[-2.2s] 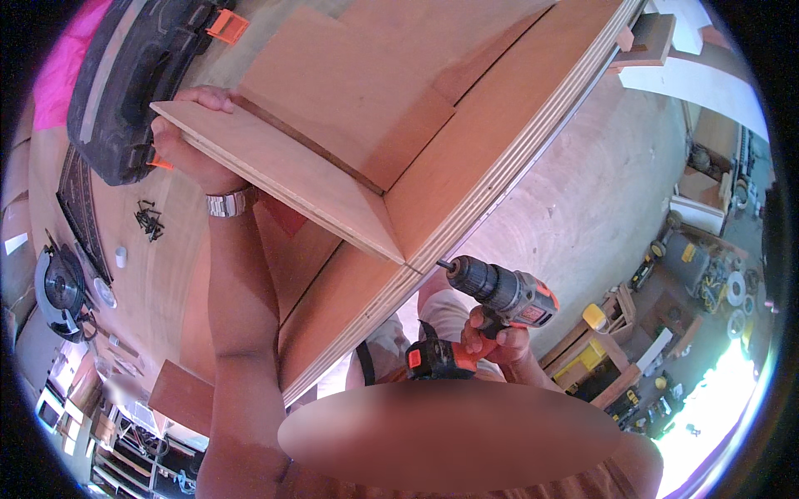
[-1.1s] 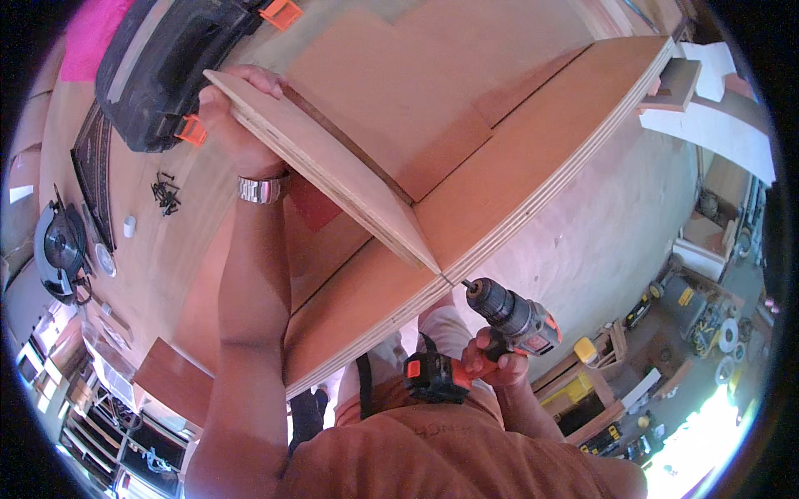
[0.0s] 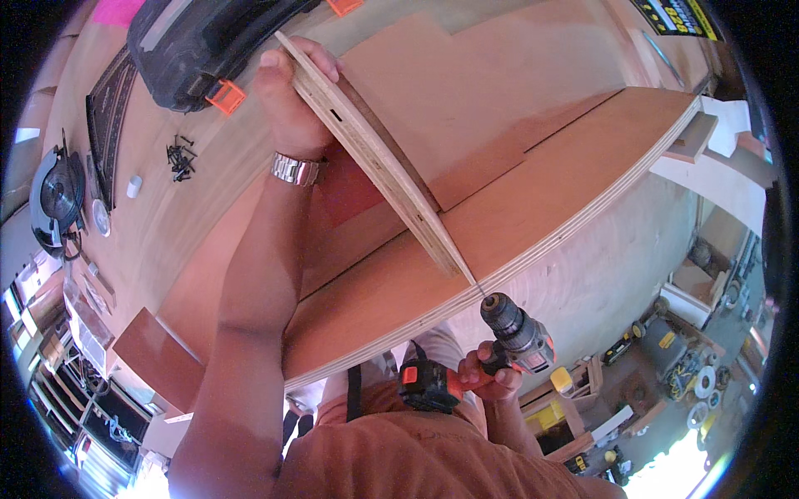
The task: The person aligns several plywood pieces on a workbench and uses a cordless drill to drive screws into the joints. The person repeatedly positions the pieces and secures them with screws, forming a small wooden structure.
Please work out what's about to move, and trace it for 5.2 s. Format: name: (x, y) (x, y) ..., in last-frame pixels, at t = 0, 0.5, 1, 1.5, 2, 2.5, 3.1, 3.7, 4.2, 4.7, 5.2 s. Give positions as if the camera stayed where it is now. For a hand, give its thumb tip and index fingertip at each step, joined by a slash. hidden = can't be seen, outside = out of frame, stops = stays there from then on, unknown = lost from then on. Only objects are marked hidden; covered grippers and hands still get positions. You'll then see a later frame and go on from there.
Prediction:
small plywood panel: (382, 158) (382, 158) (381, 157) (370, 164) (365, 170) (371, 160) (373, 161) stops
left hand: (261, 57)/(323, 61) (259, 57)/(322, 58) (260, 58)/(324, 63) (249, 58)/(313, 64) (238, 64)/(307, 65) (254, 59)/(312, 61) (256, 62)/(312, 57) (257, 55)/(319, 66) stops

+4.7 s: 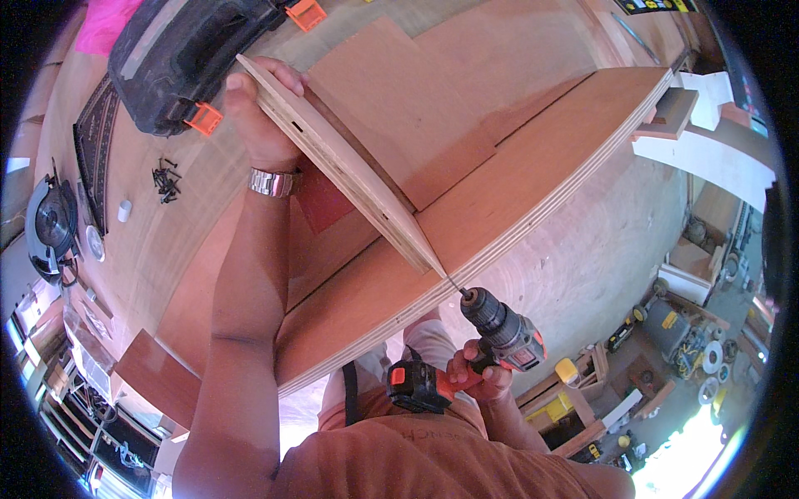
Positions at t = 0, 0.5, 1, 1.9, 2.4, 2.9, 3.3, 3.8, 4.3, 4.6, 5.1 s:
cordless drill: (503, 331) (504, 331) (504, 332) (503, 331) (503, 331) (504, 330) (501, 333) (496, 336) (488, 340) stops
small plywood panel: (346, 165) (346, 165) (345, 165) (347, 164) (348, 164) (351, 162) (343, 171) (333, 182) (291, 172) (288, 172) (317, 182)
left hand: (224, 82)/(288, 81) (224, 80)/(288, 80) (227, 82)/(288, 81) (229, 84)/(290, 80) (228, 80)/(291, 80) (232, 78)/(293, 78) (223, 78)/(283, 76) (207, 89)/(275, 81) (189, 89)/(250, 69) (169, 86)/(250, 70) (186, 96)/(261, 75)

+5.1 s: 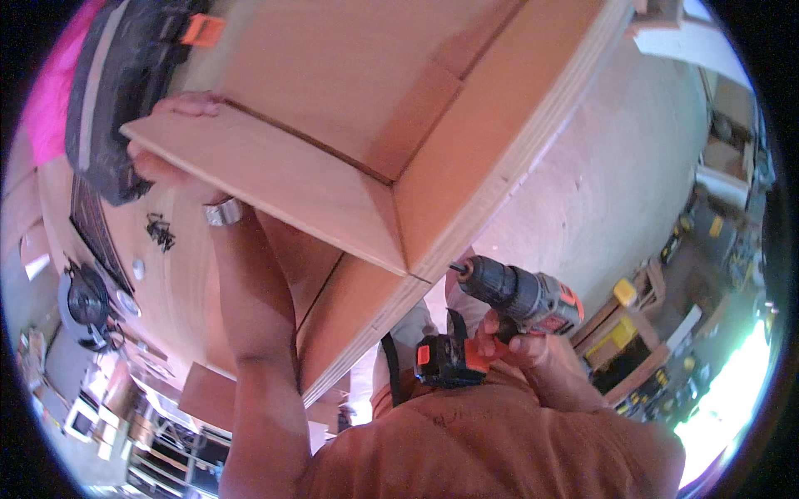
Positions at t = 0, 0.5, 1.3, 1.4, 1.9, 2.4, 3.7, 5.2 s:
cordless drill: (521, 301) (531, 295) (536, 291) (534, 290) (534, 288) (534, 286) (534, 287) (523, 306)
small plywood panel: (285, 183) (292, 174) (314, 158) (316, 156) (320, 150) (314, 153) (319, 160) (265, 158)
left hand: (129, 166)/(187, 110) (141, 149)/(201, 105) (148, 138)/(201, 99) (148, 133)/(201, 96) (144, 121)/(208, 96) (139, 118)/(209, 97) (134, 135)/(189, 90) (121, 139)/(182, 92)

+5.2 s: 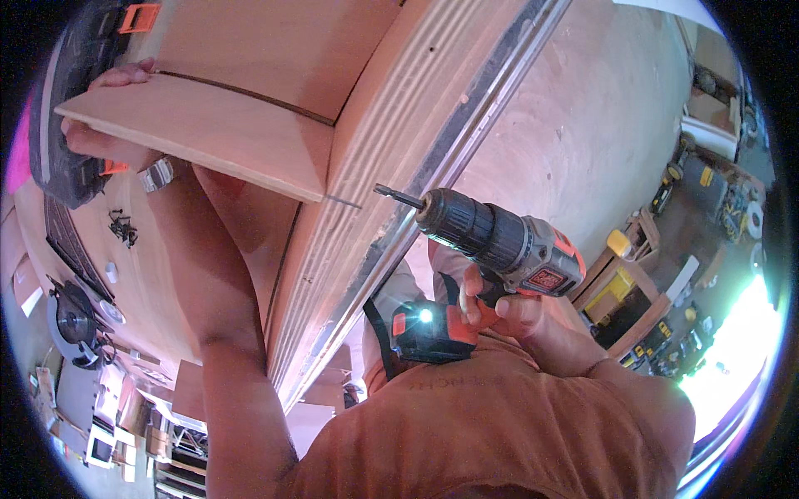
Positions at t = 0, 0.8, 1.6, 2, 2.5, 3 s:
cordless drill: (509, 252) (507, 247) (509, 238) (522, 239) stops
small plywood panel: (210, 130) (230, 140) (239, 126) (252, 112) (254, 110) (256, 117)
left hand: (71, 140)/(122, 81) (76, 141)/(124, 81) (79, 146)/(124, 90) (83, 132)/(132, 79) (84, 130)/(129, 83) (85, 138)/(134, 86)
right hand: (503, 308)/(470, 264) (500, 308)/(472, 280) (494, 298)/(471, 279) (505, 301)/(473, 274) stops

